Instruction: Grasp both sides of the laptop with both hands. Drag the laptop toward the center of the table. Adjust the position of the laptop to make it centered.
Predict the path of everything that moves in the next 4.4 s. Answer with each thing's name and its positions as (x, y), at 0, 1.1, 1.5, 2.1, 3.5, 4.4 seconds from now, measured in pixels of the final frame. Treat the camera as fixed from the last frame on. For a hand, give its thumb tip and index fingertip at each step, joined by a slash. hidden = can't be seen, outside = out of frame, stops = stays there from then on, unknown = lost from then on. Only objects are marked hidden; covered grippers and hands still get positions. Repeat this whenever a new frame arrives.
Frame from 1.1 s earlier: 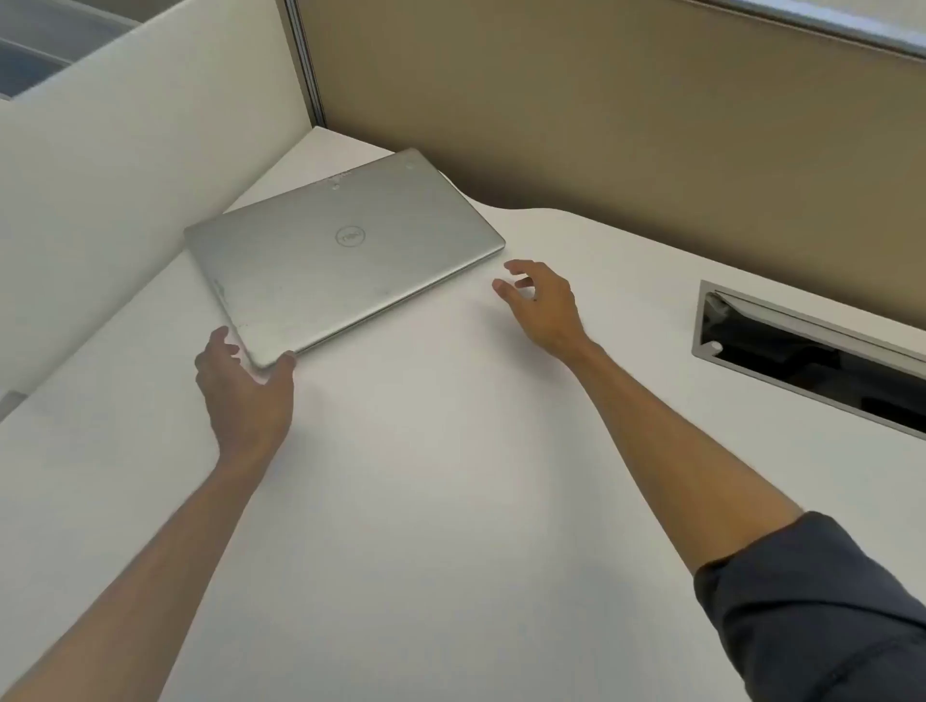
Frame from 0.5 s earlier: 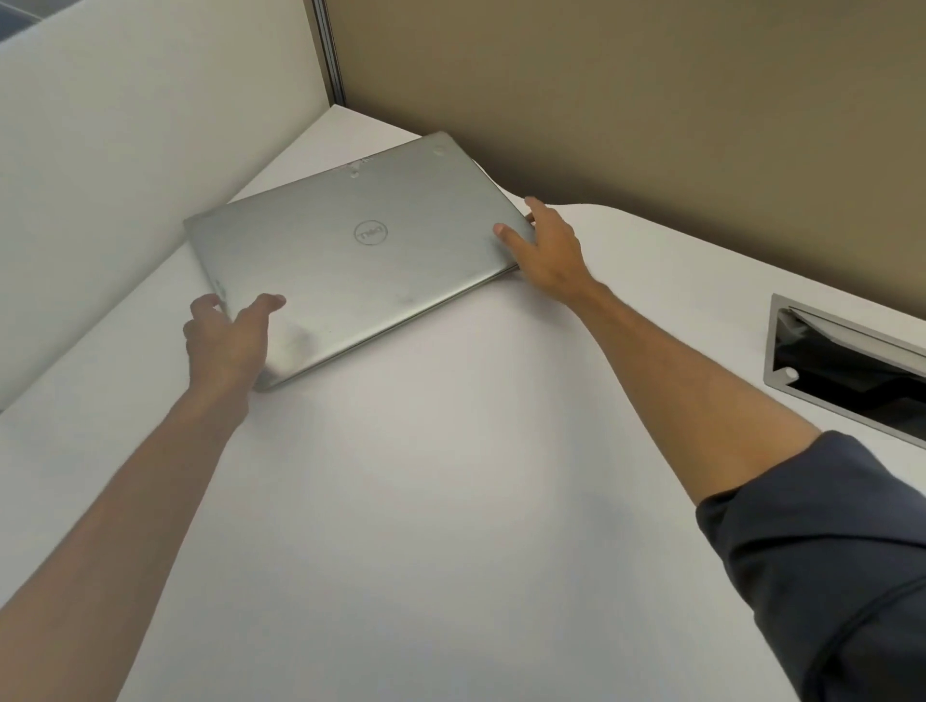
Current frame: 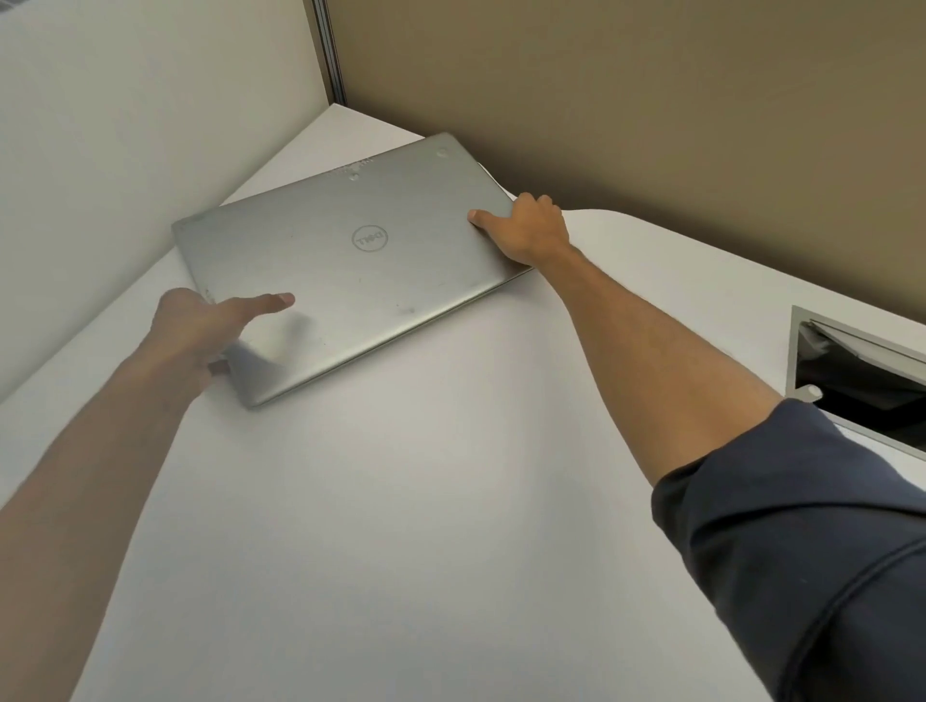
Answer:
silver Dell laptop: (366, 249) (419, 368) (466, 458) (554, 615) outside outside
left hand: (288, 289)/(240, 309) (297, 406)/(238, 427) (303, 494)/(263, 523) (356, 641)/(314, 656) outside outside
right hand: (473, 209)/(514, 211) (549, 307)/(575, 321) (604, 384)/(632, 399) (710, 524)/(738, 547) outside outside

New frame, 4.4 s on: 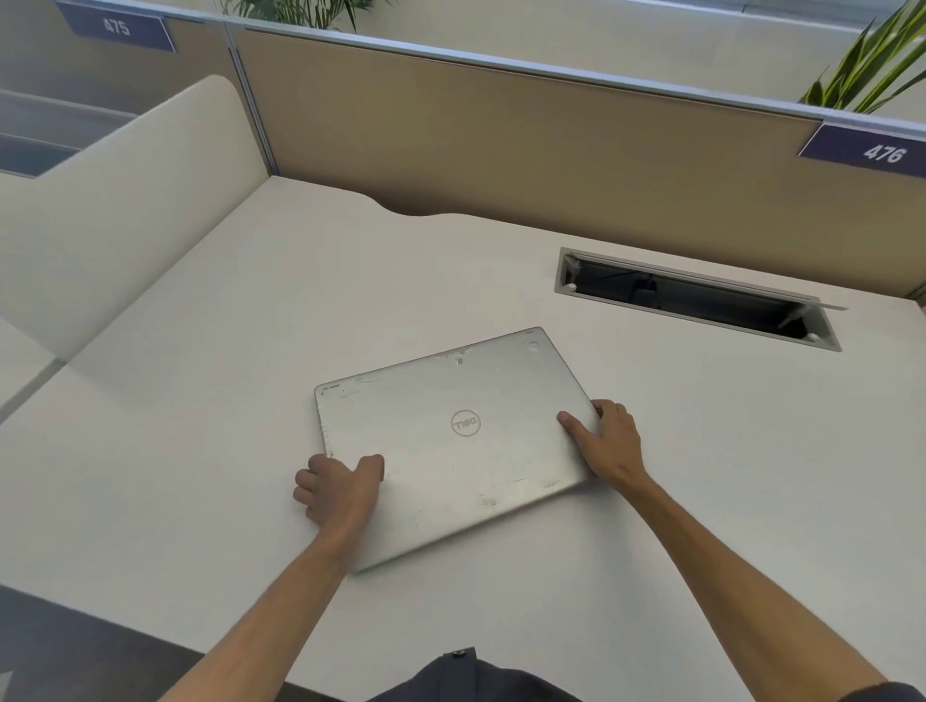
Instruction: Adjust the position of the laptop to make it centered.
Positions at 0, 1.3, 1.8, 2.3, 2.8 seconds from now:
silver Dell laptop: (463, 436) (490, 404) (490, 403) (489, 403) (490, 393)
left hand: (373, 474)/(338, 471) (393, 369)/(374, 368) (389, 428)/(358, 384) (386, 460)/(356, 398) (390, 446)/(358, 390)
right hand: (562, 414)/(586, 410) (588, 444)/(622, 450) (568, 472)/(615, 448) (544, 501)/(624, 456) (541, 488)/(623, 446)

